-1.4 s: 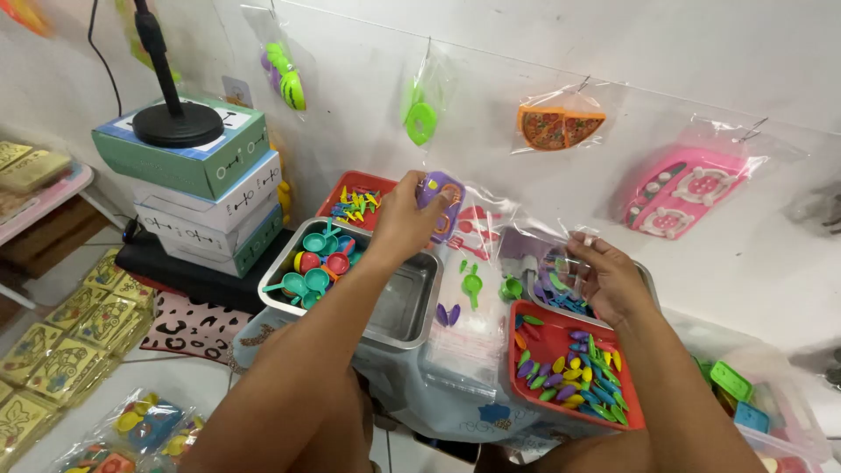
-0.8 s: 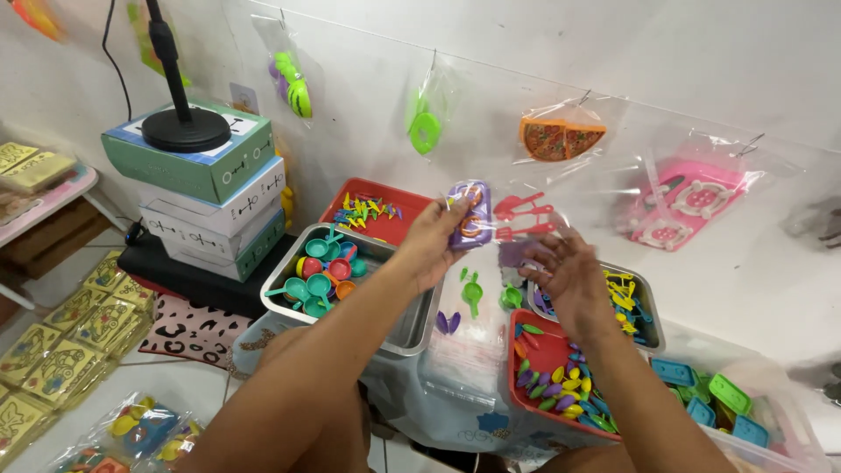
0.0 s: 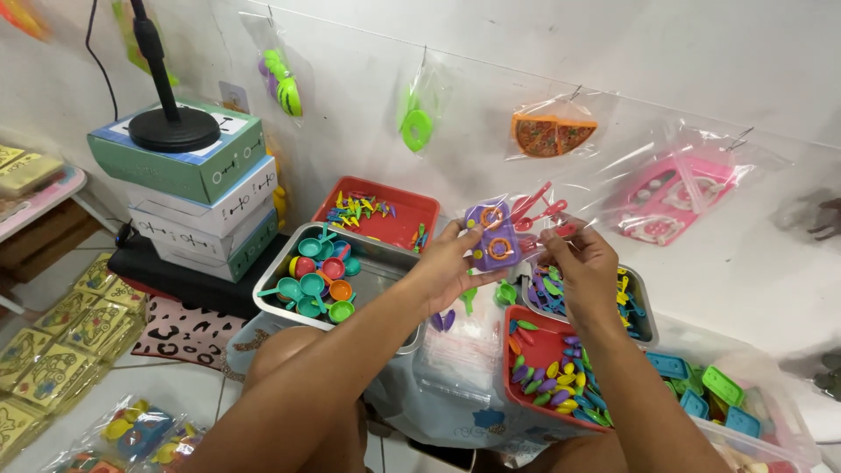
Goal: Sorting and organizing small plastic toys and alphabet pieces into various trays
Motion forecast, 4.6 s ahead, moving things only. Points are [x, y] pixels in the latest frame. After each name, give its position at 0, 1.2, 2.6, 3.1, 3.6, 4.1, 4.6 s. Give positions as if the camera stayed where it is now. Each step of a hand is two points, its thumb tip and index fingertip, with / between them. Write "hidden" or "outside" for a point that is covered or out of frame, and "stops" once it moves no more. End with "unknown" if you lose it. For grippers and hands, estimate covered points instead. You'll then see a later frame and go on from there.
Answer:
clear plastic bag: [572, 200] [572, 205] [590, 198] [579, 211] [552, 219] [560, 243] [536, 256]
purple toy stove: [493, 235] [499, 244] [520, 259] [522, 275] [513, 291] stops
red toy utensil set: [539, 221] [539, 219] [553, 236] [541, 245] [527, 262] [526, 269] [519, 277]
left hand: [480, 227]/[481, 220] [483, 248]/[482, 231] [505, 280]/[487, 248] [514, 292]/[514, 254] [507, 318]/[516, 281] [508, 317]/[515, 284] [505, 310]/[510, 278]
right hand: [547, 233]/[556, 227] [564, 221]/[568, 219] [624, 214]/[616, 205] [566, 246]/[574, 232] [587, 237]/[584, 237] [530, 273]/[532, 274] [553, 244]/[543, 246]

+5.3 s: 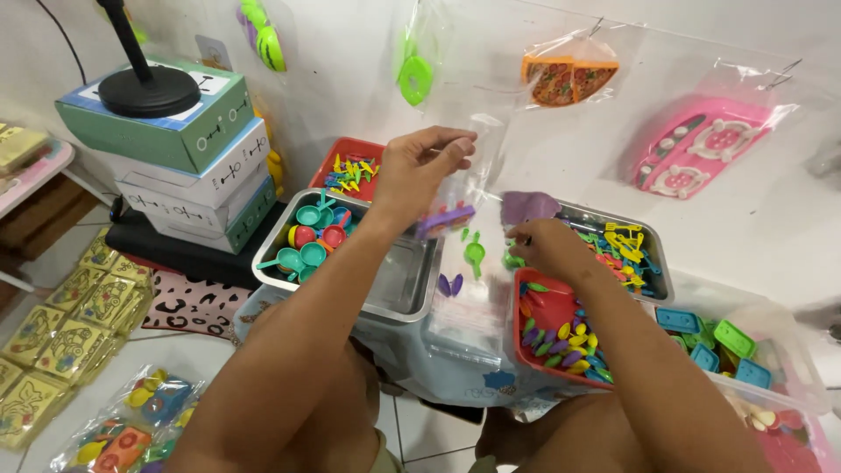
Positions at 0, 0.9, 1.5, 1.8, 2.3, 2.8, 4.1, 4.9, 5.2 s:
clear plastic bag: [473, 164] [459, 167] [476, 168] [505, 173] [517, 219] [521, 221] [530, 183] [550, 177] [539, 203]
purple toy stove: [445, 221] [423, 224] [436, 245] [456, 246] [464, 262] [470, 270] [500, 259] [512, 267] [504, 273]
red toy utensil set: [449, 208] [428, 214] [445, 230] [462, 236] [479, 258] [482, 257] hidden hidden hidden
green toy pot: [514, 258] [506, 255] [540, 187] [685, 155] [588, 178] [564, 189] [497, 234] [507, 225] [485, 257]
left hand: [471, 144]/[475, 134] [452, 148]/[457, 138] [470, 156]/[476, 141] [507, 173]/[514, 168] [534, 207]/[541, 199] [539, 212]/[543, 197] [523, 173]/[527, 153] [534, 240]/[536, 222] [531, 238]/[536, 226]
right hand: [514, 251]/[508, 238] [513, 246]/[507, 237] [562, 195]/[572, 181] [691, 176]/[711, 171] [613, 182]/[632, 173] [583, 186]/[595, 181] [560, 187]/[561, 180] [606, 166]/[604, 151] [603, 166]/[606, 157]

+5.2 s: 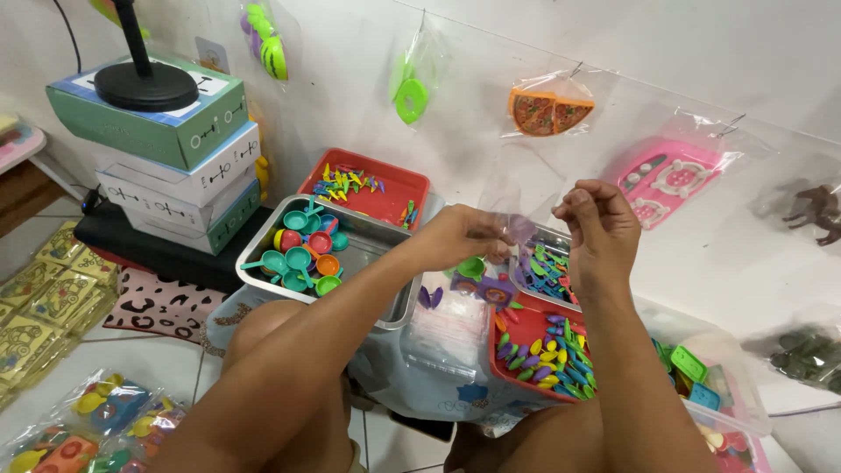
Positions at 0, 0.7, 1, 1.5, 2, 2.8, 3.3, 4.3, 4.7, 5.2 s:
clear plastic bag: [519, 223] [482, 192] [482, 194] [498, 226] [498, 239] [498, 248] [504, 253] [529, 199] [534, 197] [530, 191]
purple toy stove: [484, 288] [441, 258] [444, 262] [449, 279] [448, 294] [448, 295] [461, 306] [497, 270] [499, 285] [501, 263]
green toy pot: [470, 268] [439, 243] [441, 247] [453, 264] [454, 279] [455, 282] [466, 289] [485, 257] [493, 258] [491, 225]
green toy frying pan: [446, 275] [446, 275] [479, 254] [585, 202] [529, 201] [530, 219] [521, 250] [508, 239] [527, 262] [525, 235]
left hand: [510, 256]/[516, 245] [472, 221]/[479, 214] [476, 227]/[484, 218] [494, 250]/[498, 247] [496, 273]/[500, 266] [490, 279]/[495, 275] [505, 274]/[511, 270] [509, 260]/[514, 214] [505, 241]/[517, 226] [515, 253]/[518, 222]
right hand: [578, 194]/[580, 186] [470, 290]/[475, 283] [494, 246]/[498, 240] [650, 204]/[661, 195] [595, 200]/[593, 196] [596, 206]/[597, 200] [560, 208]/[544, 204] [569, 197]/[565, 193] [564, 198]/[560, 184] [531, 211]/[536, 188]

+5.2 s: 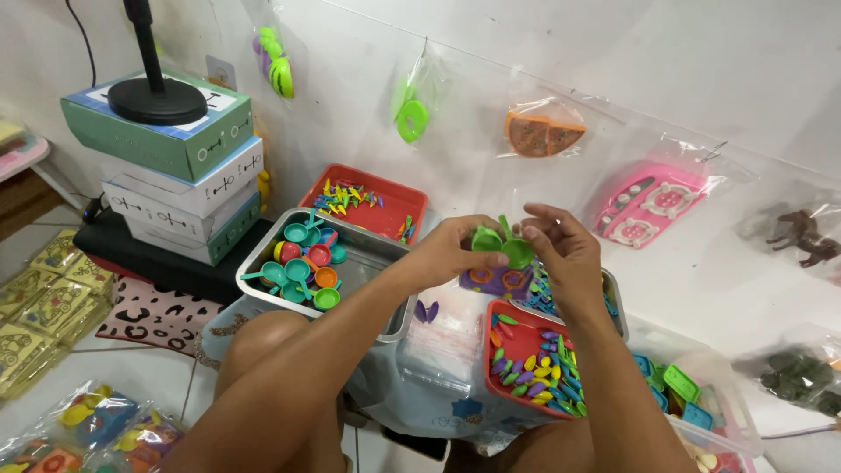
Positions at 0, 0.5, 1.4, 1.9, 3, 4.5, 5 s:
clear plastic bag: [523, 210] [458, 160] [471, 189] [518, 218] [511, 221] [490, 182] [463, 245]
purple toy stove: [495, 279] [427, 226] [440, 248] [454, 275] [459, 282] [446, 242] [449, 283]
green toy pot: [486, 242] [421, 191] [434, 215] [456, 250] [463, 248] [441, 210] [447, 242]
green toy frying pan: [516, 251] [446, 199] [459, 225] [474, 268] [491, 269] [470, 222] [468, 243]
pair of purple toy vegetables: [427, 311] [427, 311] [490, 246] [610, 192] [552, 195] [474, 216] [476, 262]
left hand: [509, 269]/[511, 240] [438, 219]/[438, 198] [451, 238]/[453, 218] [459, 278]/[467, 258] [475, 274]/[484, 251] [456, 232]/[453, 217] [466, 257]/[457, 265]
right hand: [525, 229]/[530, 207] [467, 285]/[463, 277] [501, 258]/[495, 244] [610, 205]/[618, 193] [594, 204]/[629, 173] [521, 225]/[503, 220] [492, 243]/[477, 246]

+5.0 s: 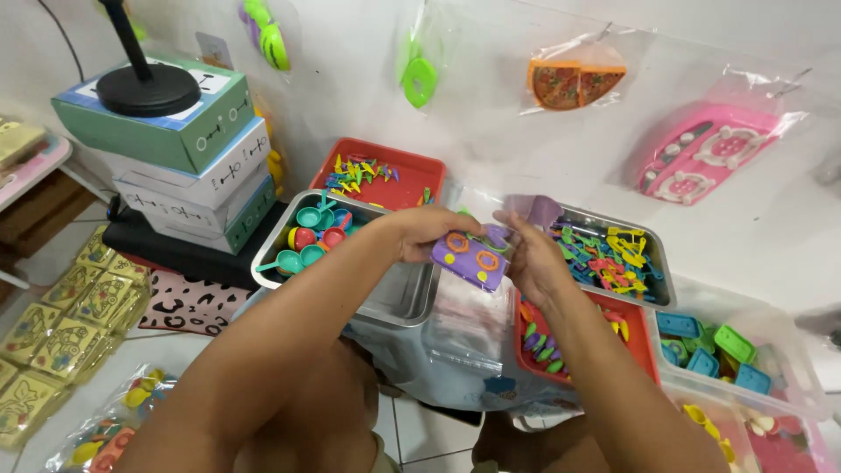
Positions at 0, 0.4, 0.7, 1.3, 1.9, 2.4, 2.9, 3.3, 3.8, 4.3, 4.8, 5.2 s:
clear plastic bag: [484, 217] [485, 239] [500, 231] [498, 225] [501, 211] [488, 205] [484, 211] [487, 210] [478, 216] [474, 213] [495, 212] [508, 224]
purple toy stove: [470, 259] [460, 288] [453, 276] [440, 261] [506, 271] [477, 261] [466, 266] [464, 265] [452, 279] [445, 273] [459, 264] [470, 271]
green toy pot: [465, 215] [470, 226] [474, 235] [480, 234] [487, 253] [465, 241] [457, 247] [456, 250] [449, 264] [449, 258] [459, 254] [469, 259]
green toy frying pan: [487, 217] [486, 234] [486, 246] [477, 261] [516, 259] [492, 248] hidden hidden hidden hidden hidden hidden
pair of purple toy vegetables: [497, 236] [491, 264] [500, 258] [479, 257] [511, 257] [488, 247] [482, 251] [481, 248] [472, 256] [467, 246] [481, 246] [493, 260]
pair of small green toy vegetables: [472, 239] [472, 239] [472, 239] [472, 239] [472, 239] [472, 239] hidden hidden hidden [488, 225] [574, 181] [554, 197]
left hand: [486, 231]/[478, 239] [482, 262]/[470, 267] [493, 261]/[478, 258] [467, 267]/[473, 246] [492, 207]/[503, 196] [482, 194]/[485, 184] [487, 198]/[490, 190] [481, 201]/[488, 192] [476, 203]/[482, 195] [472, 200]/[478, 192] [495, 198]/[501, 190] [511, 220]/[515, 209]
right hand: [515, 213]/[499, 216] [513, 227]/[501, 231] [535, 230]/[531, 230] [511, 249]/[508, 247] [511, 227]/[510, 215] [486, 246]/[475, 230] [472, 255]/[465, 238] [497, 258]/[488, 243] [472, 260]/[459, 249] [488, 225]/[484, 217] [589, 177]/[592, 159] [561, 197]/[573, 183]

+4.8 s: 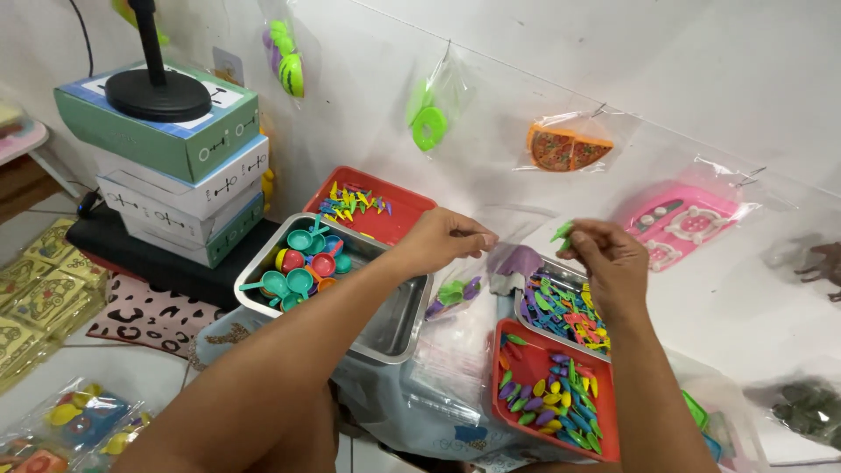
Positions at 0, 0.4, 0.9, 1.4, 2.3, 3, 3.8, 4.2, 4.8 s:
clear plastic bag: [489, 256] [500, 270] [501, 276] [505, 268] [528, 232] [513, 266] [508, 264] [525, 264] [528, 280]
purple toy stove: [448, 304] [459, 312] [461, 314] [468, 311] [495, 286] [497, 297] [488, 295] [514, 298] [522, 306]
green toy pot: [449, 293] [459, 300] [462, 305] [466, 299] [492, 267] [494, 268] [491, 258] [506, 254] [512, 257]
green toy frying pan: hidden hidden hidden hidden [529, 276] [535, 278] [528, 267] [550, 261] [553, 265]
pair of purple toy vegetables: [472, 288] [483, 303] [486, 307] [491, 301] [515, 283] [523, 285] [514, 272] [538, 269] [549, 275]
pair of small green toy vegetables: [564, 236] [550, 250] [532, 255] [478, 293] hidden [537, 273] [531, 258] [550, 251] [553, 257]
left hand: [491, 243]/[496, 236] [504, 266]/[508, 256] [511, 279]/[513, 265] [514, 256]/[514, 247] [505, 245]/[506, 238] [499, 241]/[503, 218] [509, 211]/[497, 217] [518, 285]/[508, 244] [529, 282]/[522, 267]
right hand: [578, 234]/[582, 218] [556, 251]/[568, 239] [540, 255]/[544, 244] [548, 241]/[548, 223] [540, 263]/[541, 250] [554, 251]/[559, 239] [500, 285]/[515, 242] [532, 272]/[541, 246] [536, 281]/[541, 260]

